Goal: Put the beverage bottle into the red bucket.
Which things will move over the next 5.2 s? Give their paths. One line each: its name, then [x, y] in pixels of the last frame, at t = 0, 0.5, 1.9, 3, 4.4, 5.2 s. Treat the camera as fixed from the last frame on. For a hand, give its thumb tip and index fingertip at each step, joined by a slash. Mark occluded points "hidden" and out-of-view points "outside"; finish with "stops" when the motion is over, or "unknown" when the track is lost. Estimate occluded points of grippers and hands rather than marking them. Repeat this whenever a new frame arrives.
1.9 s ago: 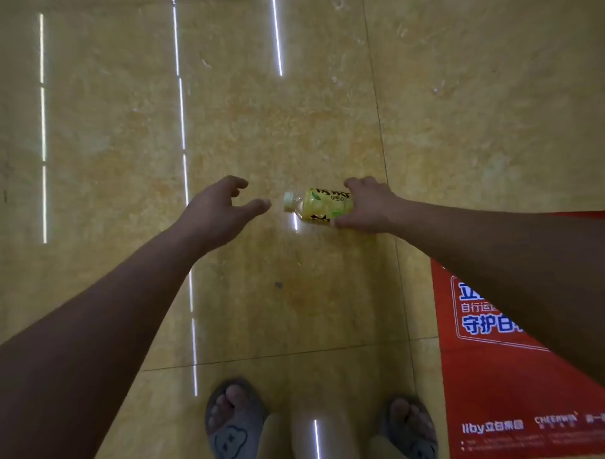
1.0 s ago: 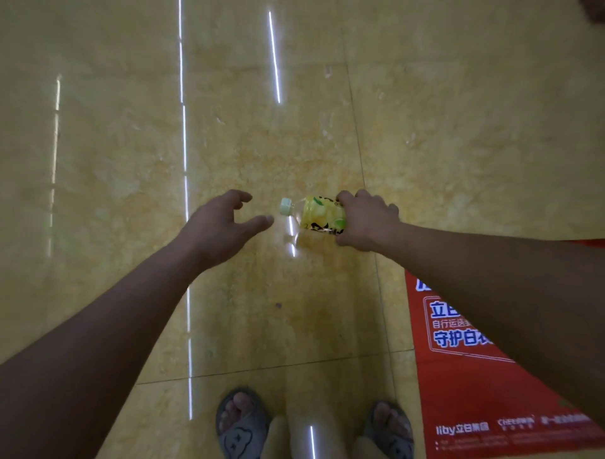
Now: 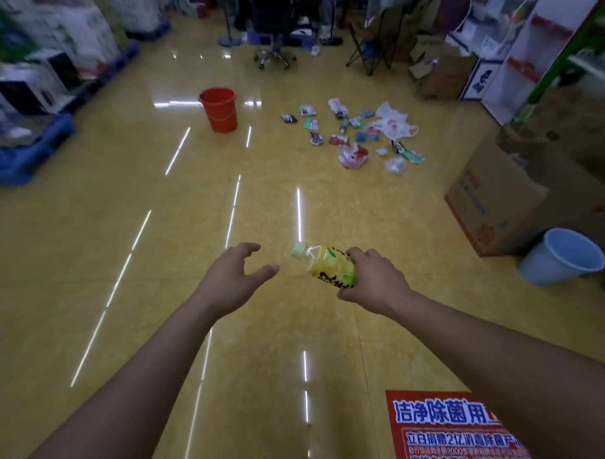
yellow-label beverage bottle: [333, 266] [294, 213] [286, 88] [241, 35] [231, 5] outside
left hand: [276, 265]/[259, 244] [215, 223]/[199, 197] [229, 83]/[210, 76] [206, 28]/[197, 26] [220, 1]/[213, 3] outside
right hand: [337, 293]/[346, 256] [297, 251]/[315, 201] [289, 112]/[297, 83] [242, 50]/[252, 33] [230, 15]/[237, 6] [214, 10]/[220, 2]

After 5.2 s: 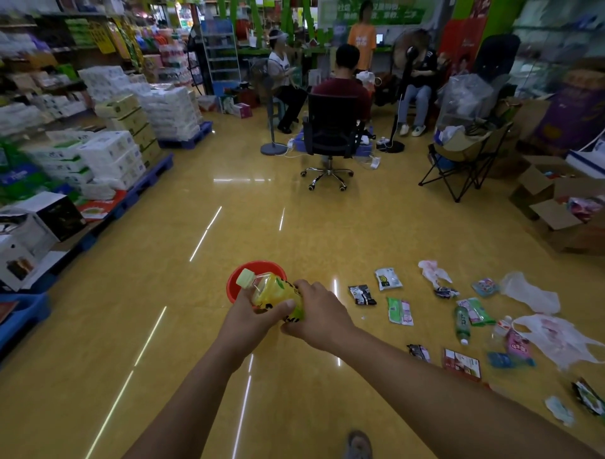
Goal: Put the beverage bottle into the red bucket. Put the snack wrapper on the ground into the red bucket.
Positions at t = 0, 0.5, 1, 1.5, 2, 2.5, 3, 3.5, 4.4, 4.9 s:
yellow-label beverage bottle: [274, 295] [289, 260] [270, 259] [250, 276] [244, 314] [259, 303] stops
left hand: [294, 303]/[273, 287] [311, 227]/[296, 218] [288, 220]/[274, 214] [266, 246]/[255, 239] [258, 286]/[247, 280] [281, 268]/[273, 261] [353, 283]/[353, 274] [418, 323]/[418, 311] [426, 366]/[433, 353] [418, 369]/[428, 359]
right hand: [280, 323]/[294, 281] [303, 252]/[315, 225] [316, 248]/[325, 230] [310, 254]/[320, 243] [311, 290]/[322, 282] [331, 288]/[345, 284] [385, 320]/[403, 322] [462, 372]/[482, 380] [477, 414]/[496, 410] [471, 417]/[489, 418]

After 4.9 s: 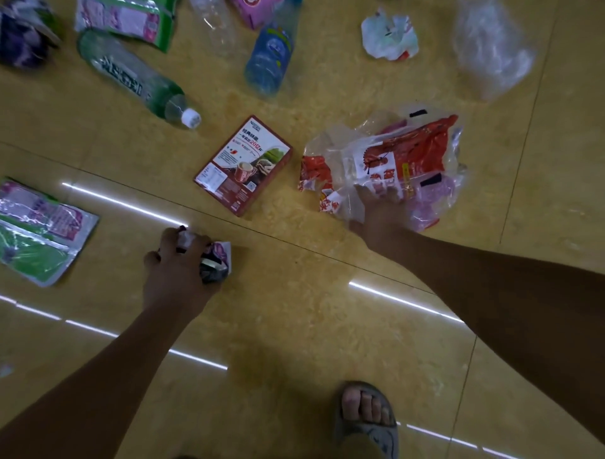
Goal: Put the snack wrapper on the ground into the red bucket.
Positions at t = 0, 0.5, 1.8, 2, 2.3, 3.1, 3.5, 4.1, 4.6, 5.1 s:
black and pink snack wrapper: [207, 258] [157, 276] hidden hidden hidden hidden hidden hidden outside outside
red and clear plastic wrapper: [383, 167] [407, 153] hidden hidden hidden hidden hidden hidden outside outside
left hand: [221, 288]/[207, 243] [182, 317]/[164, 263] unknown
right hand: [347, 226]/[359, 188] [433, 197]/[408, 164] unknown

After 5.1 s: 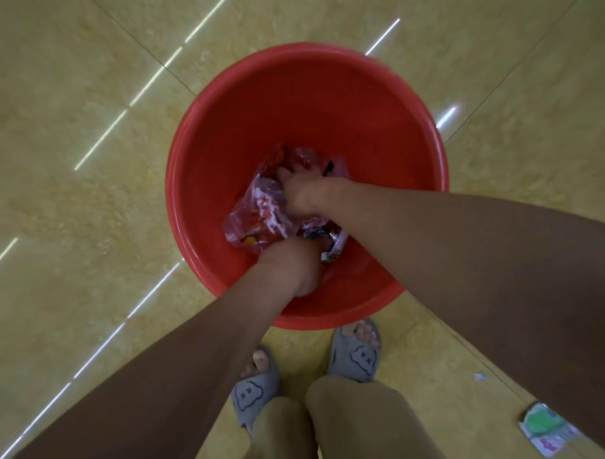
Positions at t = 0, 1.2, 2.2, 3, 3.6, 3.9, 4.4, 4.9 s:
black and pink snack wrapper: [324, 239] outside hidden hidden hidden hidden hidden hidden
red and clear plastic wrapper: [274, 202] [291, 217] stops
black snack wrapper: [533, 339] [533, 339] [533, 339] [533, 339] [533, 339] [538, 338] [530, 346] outside
green and pink snack wrapper: [548, 429] [548, 429] [548, 429] [548, 429] [548, 429] [557, 415] [564, 409] outside
right hand: [292, 216]/[280, 175] outside outside outside [560, 432]/outside [542, 406]/[596, 411] [572, 441]/[604, 426] outside

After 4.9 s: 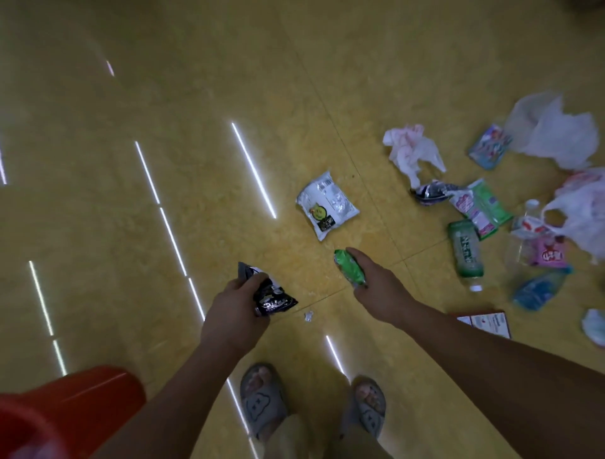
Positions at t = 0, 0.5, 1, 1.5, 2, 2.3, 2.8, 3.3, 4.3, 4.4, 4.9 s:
black snack wrapper: [266, 292] [189, 324] [16, 424] outside outside outside [121, 456] outside outside stops
green and pink snack wrapper: [350, 268] [266, 260] [52, 330] outside outside outside outside outside hidden hidden outside
left hand: [264, 317]/[267, 275] [181, 364]/[169, 303] outside outside outside outside outside outside outside outside [163, 367]/[101, 303]
right hand: [356, 286]/[348, 247] [279, 279]/[253, 232] [108, 330]/[46, 292] outside outside outside outside [42, 442]/[37, 421] outside outside [266, 320]/[268, 267]

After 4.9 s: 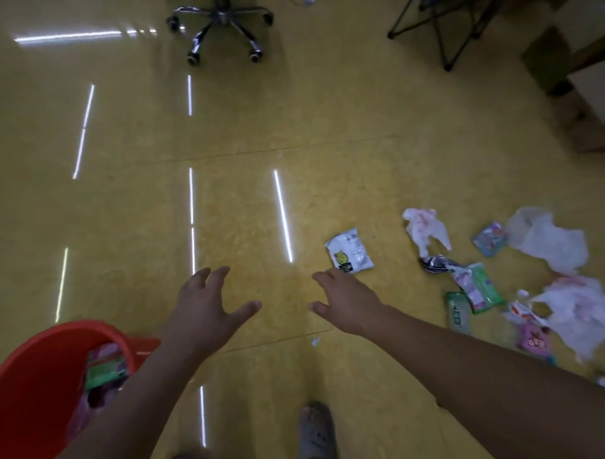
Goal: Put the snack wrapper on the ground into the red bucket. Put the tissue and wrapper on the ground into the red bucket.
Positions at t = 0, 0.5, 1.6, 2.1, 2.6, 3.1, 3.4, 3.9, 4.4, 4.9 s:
silver-white snack bag: [349, 252] [349, 252] [349, 252] [349, 252] [352, 250] [362, 237] [382, 211] [378, 166] [354, 166] [316, 177]
crumpled white tissue with red print: [425, 228] [425, 228] [425, 228] [425, 228] [425, 225] [417, 217] [433, 190] [452, 156] [429, 137] [383, 130]
left hand: [260, 302]/[226, 266] [376, 261]/[343, 216] [399, 208]/[383, 182] [370, 256]/[371, 215] [359, 270]/[360, 232] [368, 256]/[368, 220] [389, 229]/[385, 190] [388, 191]/[378, 139] [366, 198]/[355, 133] [336, 214]/[307, 135]
right hand: [309, 302]/[314, 273] [437, 291]/[444, 270] [451, 233]/[470, 220] [419, 235]/[429, 214] [405, 246]/[407, 226] [420, 230]/[413, 229] [438, 204]/[428, 205] [459, 173]/[445, 173] [437, 156]/[424, 159] [398, 149]/[381, 155]

